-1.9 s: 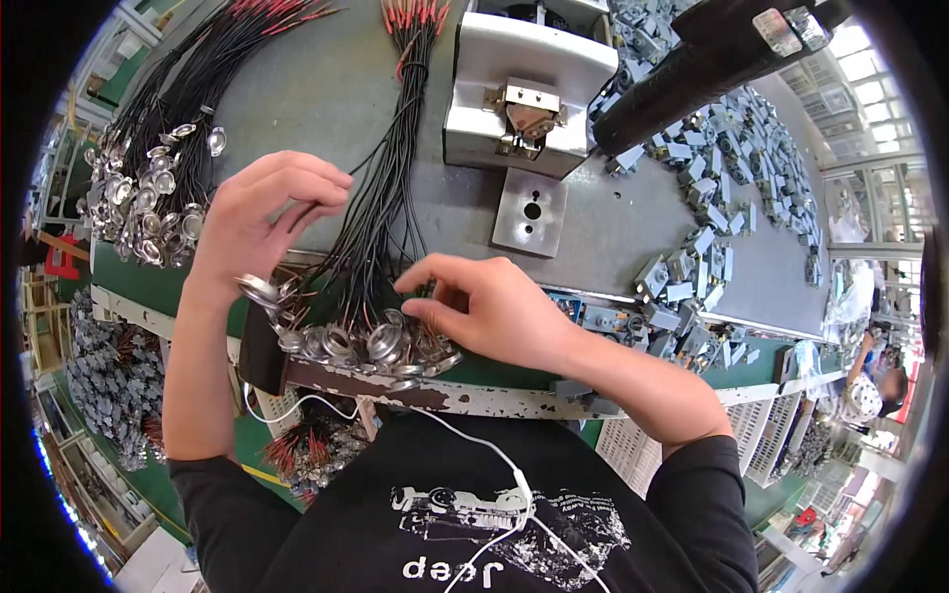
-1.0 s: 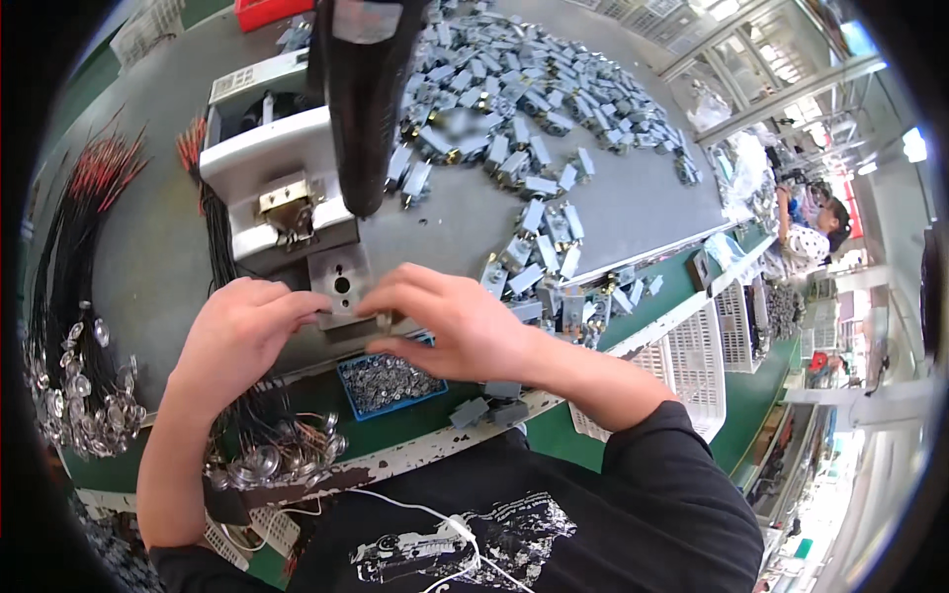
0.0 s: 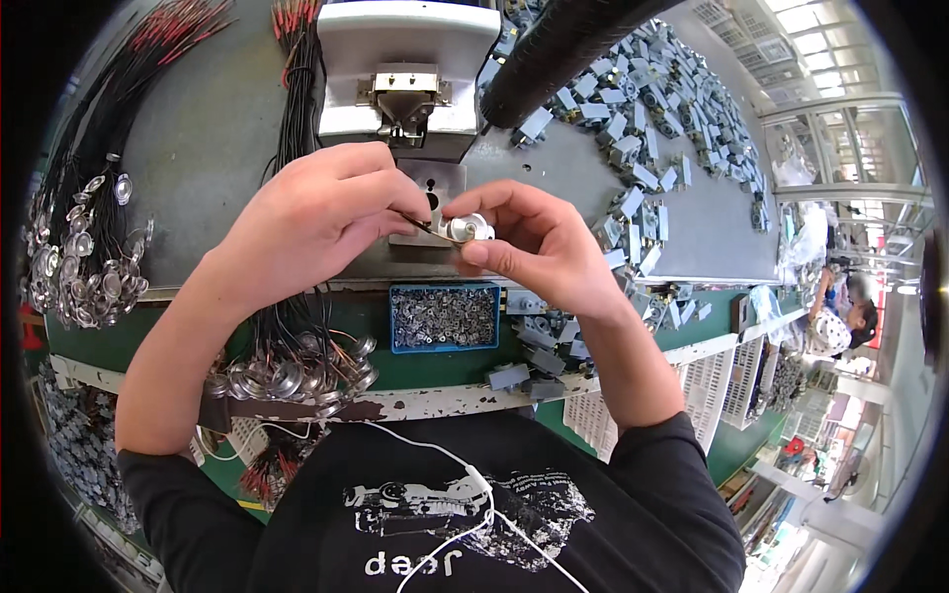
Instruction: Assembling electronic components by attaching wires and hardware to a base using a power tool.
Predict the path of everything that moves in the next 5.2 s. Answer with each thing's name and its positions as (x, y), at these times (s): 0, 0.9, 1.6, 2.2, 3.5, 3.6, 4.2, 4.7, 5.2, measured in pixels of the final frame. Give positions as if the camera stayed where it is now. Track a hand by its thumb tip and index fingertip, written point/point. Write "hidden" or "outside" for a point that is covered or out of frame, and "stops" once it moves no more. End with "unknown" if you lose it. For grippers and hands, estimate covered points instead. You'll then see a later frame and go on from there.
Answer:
black electric screwdriver: (571, 37) (571, 37) (571, 37) (571, 37) (571, 37) (564, 47) (444, 11) (436, 12) (566, 26)
round metal capsule with black wire: (470, 230) (423, 254) (426, 195) (408, 248) (419, 194) stops
gray switch base: hidden hidden hidden (532, 138) (418, 210) stops
left hand: (392, 230)/(410, 215) (385, 283)/(402, 256) (393, 232)/(409, 201) (375, 278)/(395, 257) (402, 220)/(399, 198) (404, 218)/(399, 198) (412, 219)/(402, 198) stops
right hand: (457, 258)/(438, 220) (453, 248)/(445, 179) (465, 244)/(456, 186) (546, 160)/(554, 131) (731, 68)/(806, 50) (697, 8)/outside unknown

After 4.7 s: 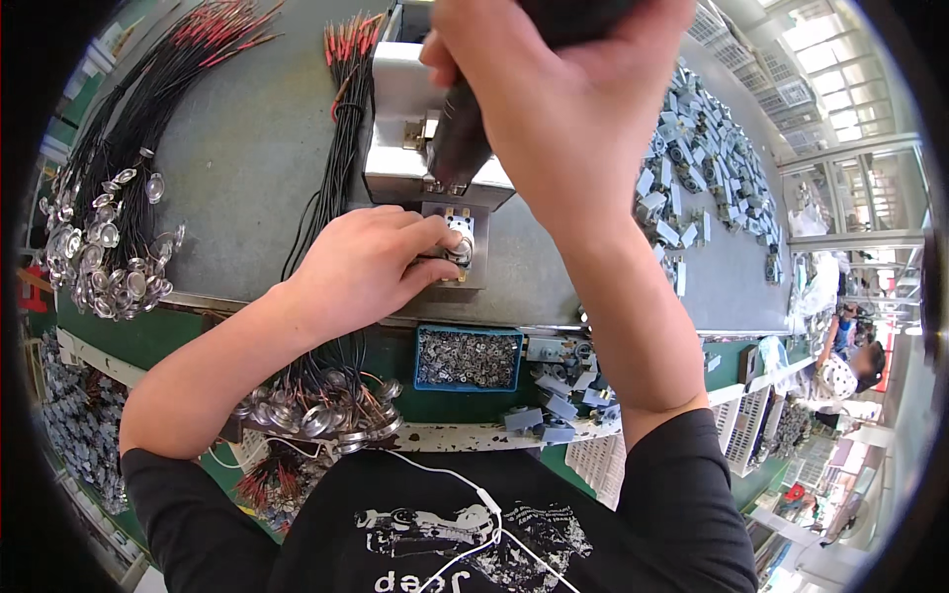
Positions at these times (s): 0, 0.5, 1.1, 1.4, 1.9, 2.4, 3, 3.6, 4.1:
black electric screwdriver: (497, 74) (616, 104) (573, 88) (547, 93) (561, 107) (583, 144) (535, 65) (660, 135) (673, 177)
left hand: (446, 271)/(438, 249) (447, 268)/(440, 244) (444, 268)/(436, 245) (445, 260)/(440, 235) (444, 272)/(437, 245) (448, 358)/(452, 352) (457, 371)/(462, 365) (442, 276)/(442, 263) (453, 268)/(438, 250)
right hand: outside (506, 73)/(653, 27) (463, 74)/(550, 25) (428, 80)/(507, 1) (403, 101)/outside (640, 128)/(655, 122) outside (561, 64)/(659, 18) (558, 113)/(644, 62)

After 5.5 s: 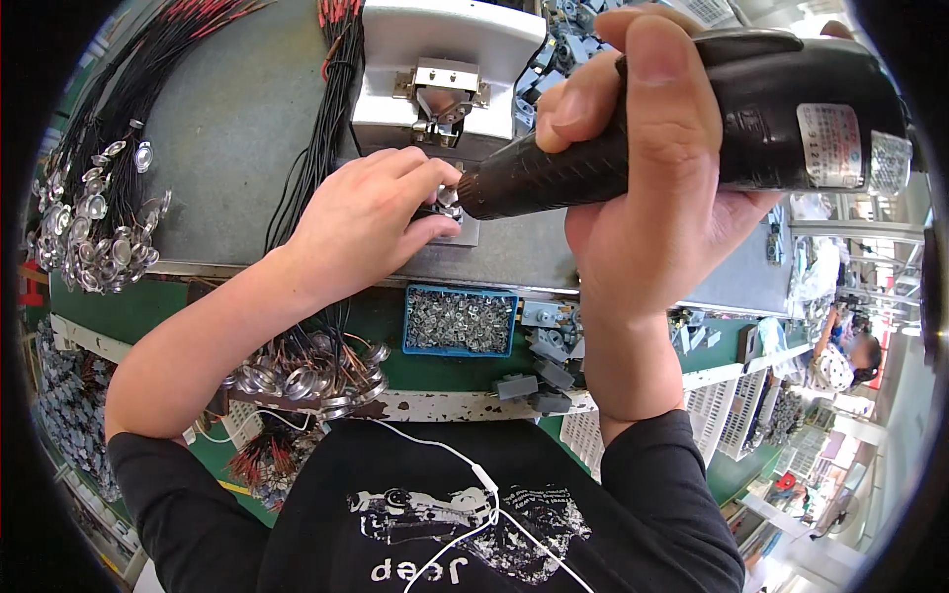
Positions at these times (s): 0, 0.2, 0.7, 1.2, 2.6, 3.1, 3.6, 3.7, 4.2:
black electric screwdriver: (690, 133) (696, 135) (703, 133) (710, 141) (711, 134) (721, 143) (694, 153) (690, 151) (651, 110)
round metal capsule with black wire: (448, 200) (451, 196) (450, 197) (453, 199) (470, 196) (483, 200) (457, 204) stops
gray switch base: (449, 212) (453, 211) (451, 208) (454, 209) (468, 204) (481, 197) (460, 218) stops
left hand: (446, 226)/(447, 180) (449, 230)/(448, 184) (454, 220)/(436, 196) (456, 219)/(435, 197) (450, 338)/(464, 330) (436, 225)/(435, 218) (444, 222)/(444, 183) (443, 221)/(446, 182) (437, 229)/(447, 177)
right hand: (630, 37)/(632, 21) (655, 49)/(644, 32) (683, 45)/(642, 24) (663, 53)/(631, 22) (653, 52)/(660, 22) (636, 68)/(660, 35) (517, 80)/(560, 29) (513, 85)/(558, 31) (474, 77)/(522, 16)

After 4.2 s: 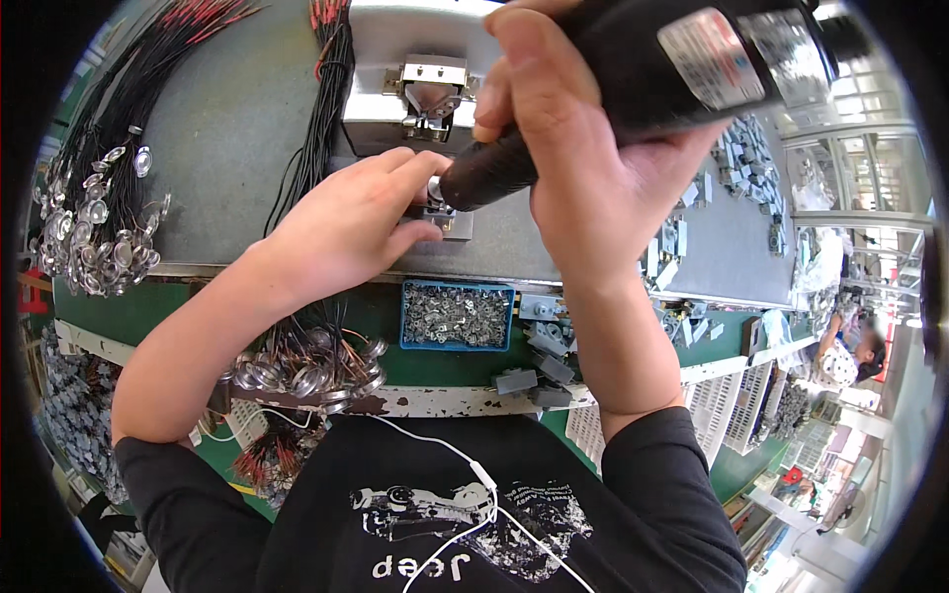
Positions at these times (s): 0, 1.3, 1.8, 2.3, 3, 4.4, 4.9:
black electric screwdriver: (630, 92) (630, 90) (675, 104) (667, 106) (633, 99) (582, 68) (714, 109)
round metal capsule with black wire: (436, 193) (427, 201) (432, 193) (436, 193) (436, 196) hidden (429, 211)
left hand: (430, 225)/(439, 173) (436, 222)/(429, 181) (443, 214)/(427, 180) (440, 225)/(436, 178) (442, 220)/(442, 170) (434, 218)/(431, 174) (404, 240)/(428, 199)
right hand: (450, 69)/(494, 6) (476, 64)/(496, 41) (521, 62)/(539, 35) (510, 58)/(529, 30) (499, 47)/(520, 16) (386, 111)/(404, 56) outside

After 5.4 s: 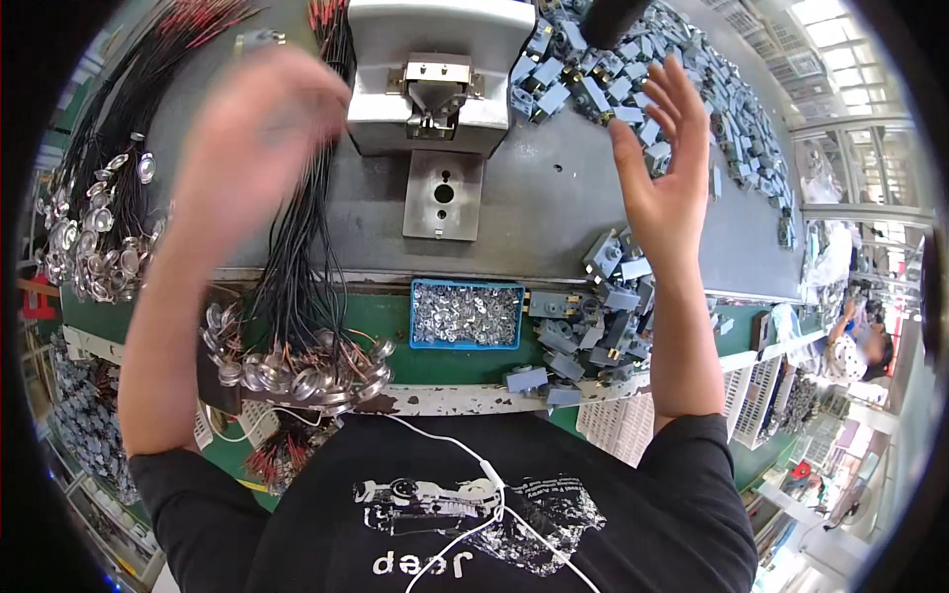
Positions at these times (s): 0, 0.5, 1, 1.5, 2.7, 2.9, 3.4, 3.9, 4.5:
gray switch base: hidden hidden hidden (495, 213) (437, 192) stops
round metal capsule with black wire: hidden hidden hidden hidden (439, 365) (418, 385) (380, 365) (438, 238) (518, 172)
left hand: (313, 138)/(312, 103) (416, 250)/(414, 234) (308, 160)/(310, 142) (319, 290)/(328, 271) (365, 245)/(373, 230) (355, 316)/(358, 296) (342, 325)/(343, 313) (378, 248)/(405, 211) (403, 232)/(420, 209)
right hand: (618, 119)/(677, 56) (612, 148)/(632, 93) (625, 146)/(630, 105) (492, 260)/(495, 178) (395, 293)/(399, 306) (388, 301)/(385, 311) (392, 335)/(377, 316) (461, 276)/(446, 245) (513, 183)/(499, 147)

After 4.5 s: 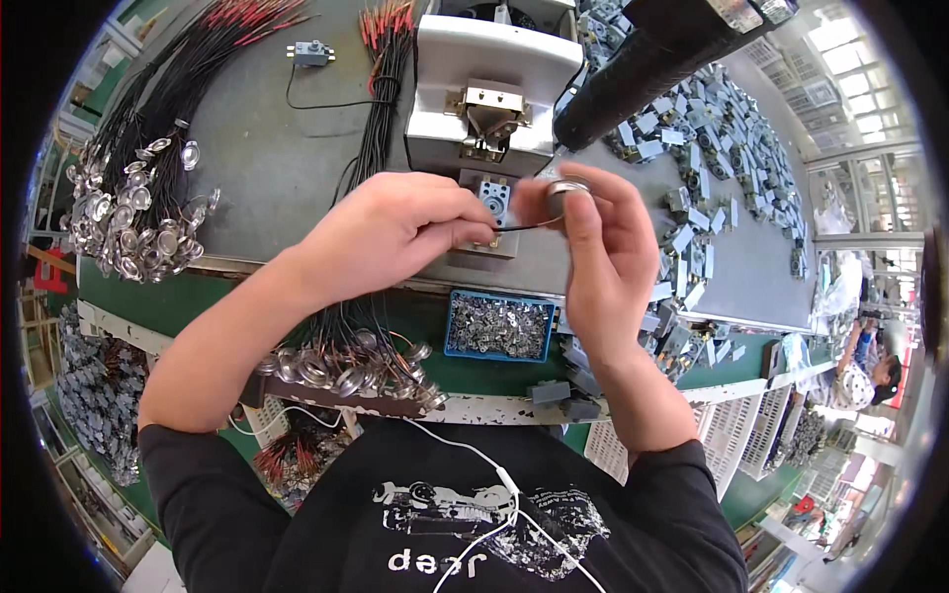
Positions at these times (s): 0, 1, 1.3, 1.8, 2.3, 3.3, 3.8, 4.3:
black electric screwdriver: (660, 56) (660, 56) (660, 56) (660, 56) (641, 86) (532, 32) (630, 64) (581, 62)
round metal capsule with black wire: (568, 194) (532, 251) (489, 295) (489, 211) (488, 216) (497, 211) stops
left hand: (459, 238)/(477, 219) (459, 252)/(485, 250) (449, 305)/(459, 309) (461, 239)/(480, 209) (469, 220)/(478, 205) (482, 233)/(479, 212) (469, 231)/(479, 206) (481, 226)/(482, 205)
right hand: (564, 203)/(553, 171) (528, 271)/(507, 229) (493, 306)/(477, 277) (535, 235)/(537, 189) (632, 2)/outside outside (522, 10)/outside (491, 4)/outside

